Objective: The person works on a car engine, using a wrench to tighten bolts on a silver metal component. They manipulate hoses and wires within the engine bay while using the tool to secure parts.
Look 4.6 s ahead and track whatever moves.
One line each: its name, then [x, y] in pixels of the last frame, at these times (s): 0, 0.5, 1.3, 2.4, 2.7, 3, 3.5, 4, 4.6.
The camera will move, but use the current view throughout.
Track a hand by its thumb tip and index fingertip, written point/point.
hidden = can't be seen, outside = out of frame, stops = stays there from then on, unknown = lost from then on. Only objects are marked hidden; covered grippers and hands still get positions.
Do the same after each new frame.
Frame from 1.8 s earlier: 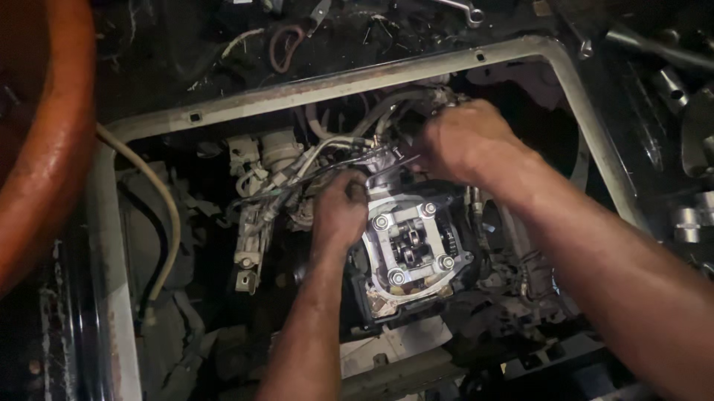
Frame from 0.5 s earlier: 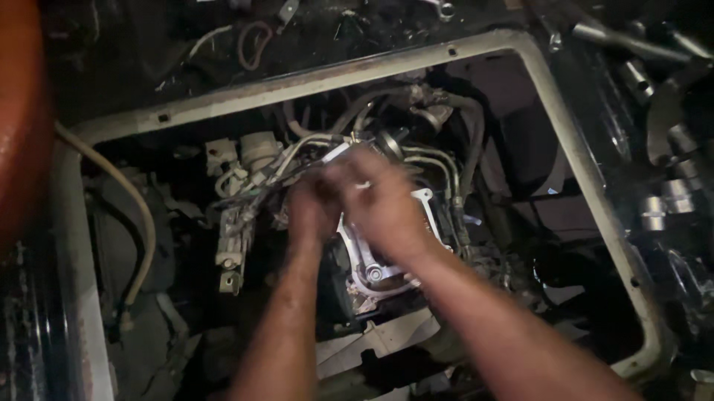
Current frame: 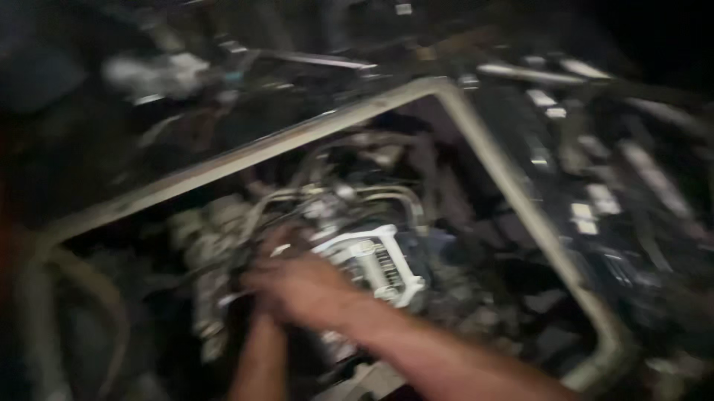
silver wrench: [251, 284] [324, 193] [254, 268] [324, 198] [250, 259] [320, 200] [242, 275] [318, 208] [333, 204]
left hand: [304, 237]/[303, 231] [302, 228]/[295, 227] [300, 237]/[307, 228] [298, 238]/[299, 233] [282, 236]/[292, 225] [300, 236]/[298, 232] [284, 236]/[294, 226] [300, 241]/[305, 228] [302, 237]/[303, 234]
right hand: [278, 315]/[246, 286] [324, 198]/[322, 190] [264, 286]/[254, 265] [325, 186]/[323, 182] [253, 283]/[244, 263] [324, 191]/[319, 185] [257, 295]/[235, 272] [323, 203]/[320, 197] [340, 178]/[338, 176]

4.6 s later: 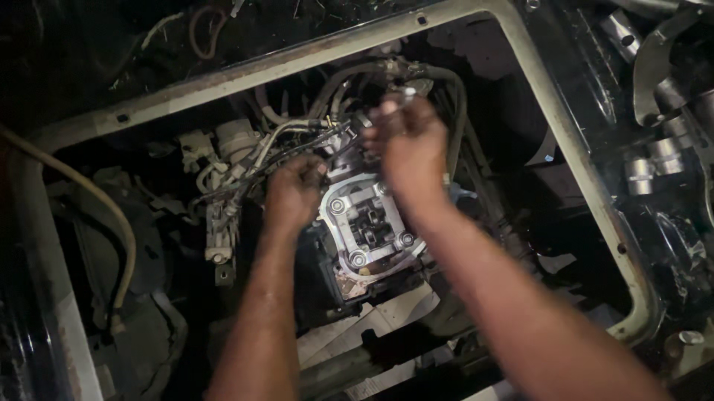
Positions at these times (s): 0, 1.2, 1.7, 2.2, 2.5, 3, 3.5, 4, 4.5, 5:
silver wrench: [365, 131] [366, 128] [292, 163] [272, 170] [322, 141] [258, 185] [336, 138] [370, 128] [312, 139] [282, 169]
left hand: [323, 169]/[325, 167] [324, 172]/[321, 166] [299, 155]/[311, 150] [319, 172]/[322, 160] [318, 173]/[322, 159] [288, 161]/[311, 148] [321, 168]/[326, 161] [324, 168]/[325, 166] [325, 172]/[328, 159] [324, 173]/[330, 165]
right hand: [378, 100]/[374, 99] [389, 90]/[385, 87] [298, 177]/[284, 155] [283, 194]/[265, 163] [326, 150]/[322, 147] [262, 234]/[235, 193] [343, 140]/[338, 134] [387, 93]/[377, 99] [314, 149]/[307, 127] [296, 199]/[278, 163]

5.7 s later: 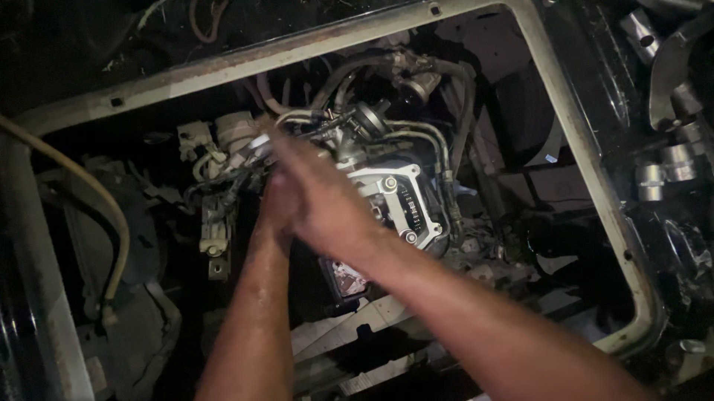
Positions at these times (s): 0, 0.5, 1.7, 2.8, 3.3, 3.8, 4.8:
silver wrench: [277, 154] [377, 124] [418, 152] hidden hidden hidden hidden
bundle of metal pipes and hoses: [236, 172] [236, 172] [236, 172] [236, 172] [236, 172] [220, 168] [233, 167]
left hand: [308, 159]/[317, 149] [327, 166]/[329, 165] [337, 159]/[337, 149] [329, 154]/[336, 157] [315, 162]/[323, 149] [245, 200]/[227, 187] [229, 181]/[219, 182]
right hand: [282, 183]/[265, 127] [390, 95]/[387, 81] [464, 158]/[454, 158] [432, 180]/[437, 185] [423, 183]/[426, 187] [428, 181]/[431, 183] [416, 182]/[418, 169]

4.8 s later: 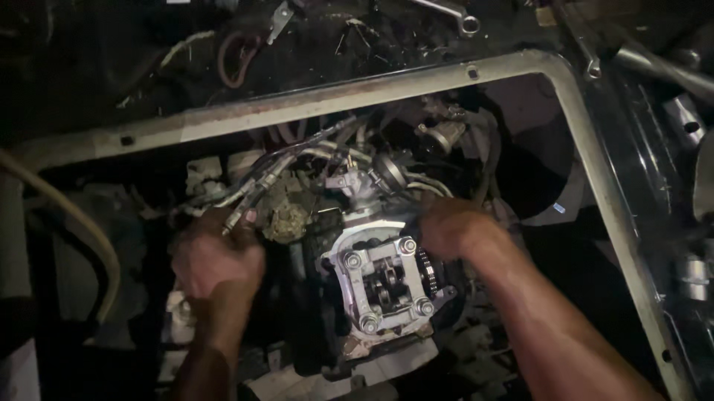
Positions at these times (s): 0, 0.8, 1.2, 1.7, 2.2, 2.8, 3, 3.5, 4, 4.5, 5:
bundle of metal pipes and hoses: [248, 198] [249, 190] [244, 180] [255, 188] [242, 201] [244, 193] [233, 213] [225, 214] [219, 218] [227, 213] [230, 202]
left hand: [245, 217]/[233, 216] [242, 215]/[229, 205] [240, 215]/[222, 212] [254, 229]/[224, 205] [330, 160]/[344, 163] [258, 245]/[240, 241] [236, 268]/[197, 238] [225, 289]/[190, 254] [206, 287]/[191, 268] [222, 271]/[189, 252] [283, 229]/[286, 202]
right hand: [433, 229]/[434, 214] [398, 188]/[406, 168] [410, 168]/[418, 154] [409, 173]/[420, 156] [414, 172]/[416, 158] [411, 174]/[416, 154] [404, 177]/[414, 159] [408, 172]/[417, 163] [406, 175]/[416, 158] [414, 179]/[415, 154] [412, 177]/[411, 150]

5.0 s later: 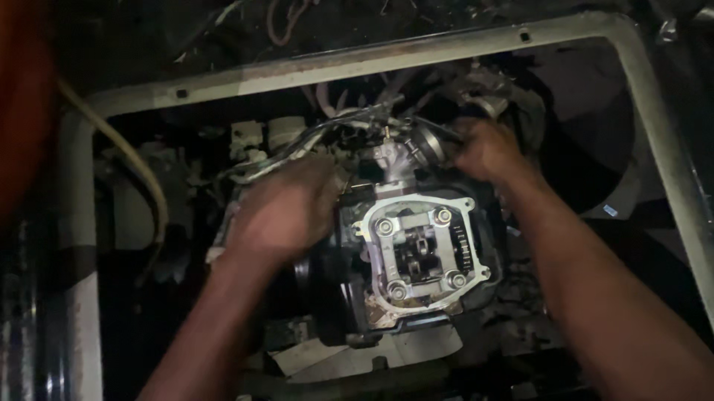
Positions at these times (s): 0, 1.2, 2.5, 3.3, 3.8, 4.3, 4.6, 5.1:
silver wrench: [446, 133] hidden [523, 160] [518, 121] [469, 104] [458, 103] [453, 105] [450, 102]
bundle of metal pipes and hoses: [273, 164] [250, 191] [288, 198] stops
left hand: [323, 195]/[327, 169] [256, 248]/[209, 188] [377, 126]/[370, 133] [415, 122]/[397, 125] [414, 99]/[411, 120] [417, 97]/[411, 122] [411, 94]/[404, 94] [409, 94]/[405, 129]
right hand: [452, 159]/[454, 131] [440, 165]/[446, 152] [535, 184]/[535, 168] [534, 151]/[540, 140] [511, 113]/[505, 113] [491, 118]/[463, 104] [487, 120]/[455, 106] [468, 105]/[472, 109]

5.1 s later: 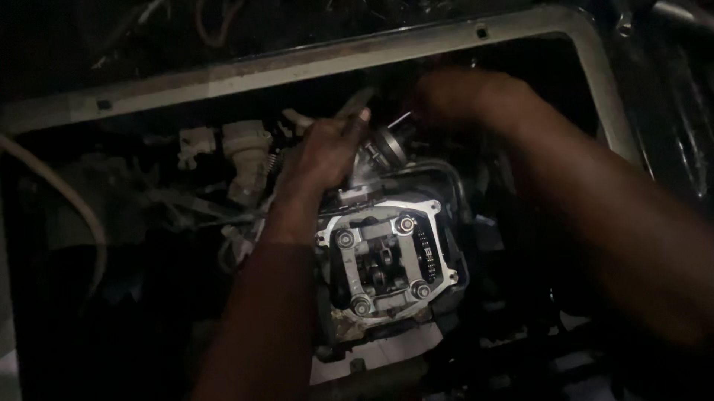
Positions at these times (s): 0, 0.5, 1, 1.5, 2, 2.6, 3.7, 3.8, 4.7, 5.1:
silver wrench: [411, 111] [404, 111] [409, 119] [413, 104] [412, 118] [415, 120] [421, 111] [408, 121] [391, 101] [412, 110]
left hand: [366, 107]/[367, 141] [367, 111]/[368, 103] [363, 111]/[364, 130] [364, 110]/[365, 90] [360, 118]/[363, 136] [364, 119]/[367, 130] [357, 124]/[360, 130] [359, 125]/[361, 130] [360, 119]/[362, 141] [358, 120]/[363, 133]
right hand: [429, 115]/[434, 117] [438, 114]/[445, 114] [431, 117]/[430, 118] [428, 112]/[434, 107] [422, 121]/[425, 119] [432, 126]/[430, 123] [425, 117]/[419, 116] [424, 118]/[420, 117] [419, 128]/[419, 126] [412, 114]/[412, 120]

